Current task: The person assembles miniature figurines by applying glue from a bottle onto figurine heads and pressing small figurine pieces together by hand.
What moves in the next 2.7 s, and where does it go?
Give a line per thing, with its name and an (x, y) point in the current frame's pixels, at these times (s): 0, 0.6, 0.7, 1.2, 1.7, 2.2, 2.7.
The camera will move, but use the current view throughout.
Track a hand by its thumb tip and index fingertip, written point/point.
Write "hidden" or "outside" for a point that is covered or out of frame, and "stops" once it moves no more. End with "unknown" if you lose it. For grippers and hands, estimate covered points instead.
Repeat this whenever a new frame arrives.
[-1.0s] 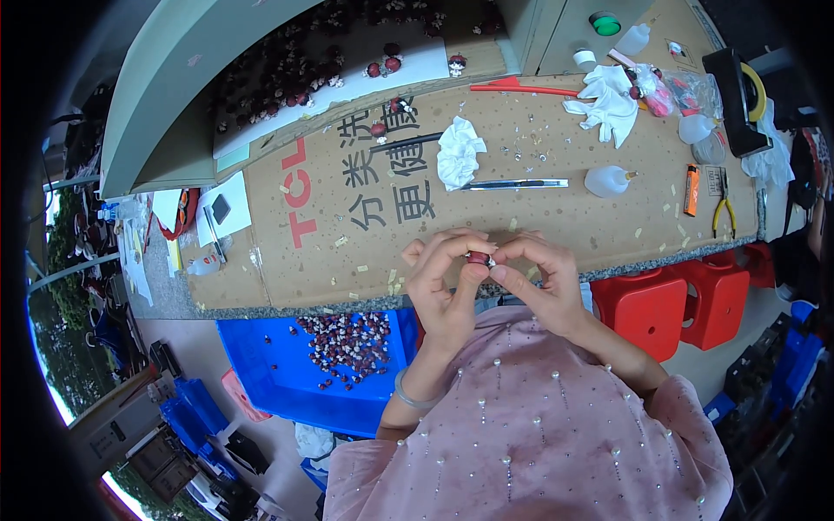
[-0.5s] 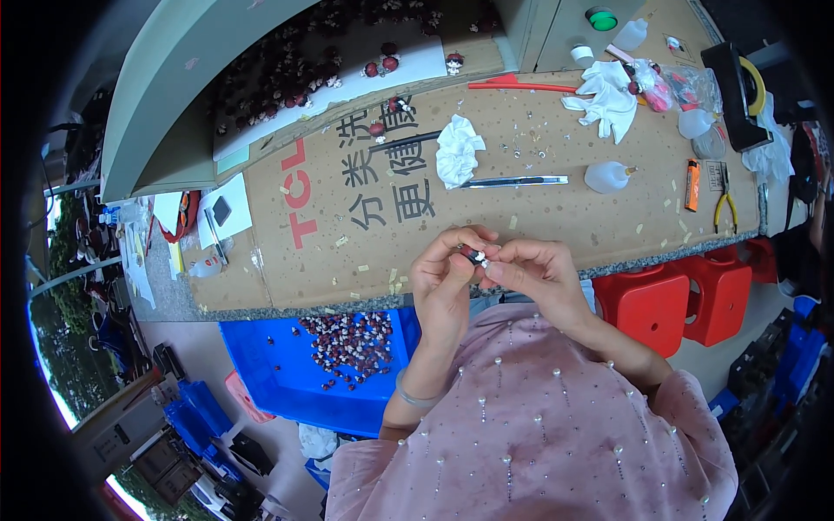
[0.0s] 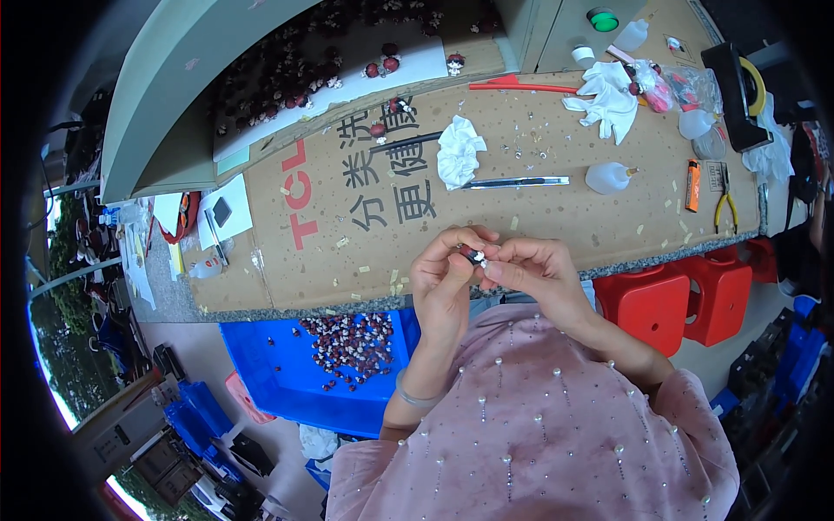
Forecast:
small dark red and white figurine: (473, 255) (478, 262) (479, 262) (481, 259) (482, 256) (495, 255) (492, 266)
left hand: (460, 257)/(482, 248) (494, 264)/(481, 253) (493, 264)/(482, 254) (491, 259)/(487, 249) (496, 263)/(486, 245) (476, 259)/(492, 244) (496, 276)/(502, 255)
right hand: (494, 269)/(480, 267) (498, 261)/(480, 274) (501, 259)/(481, 273) (504, 251)/(483, 270) (494, 271)/(491, 266) (509, 261)/(496, 275) (512, 260)/(504, 280)

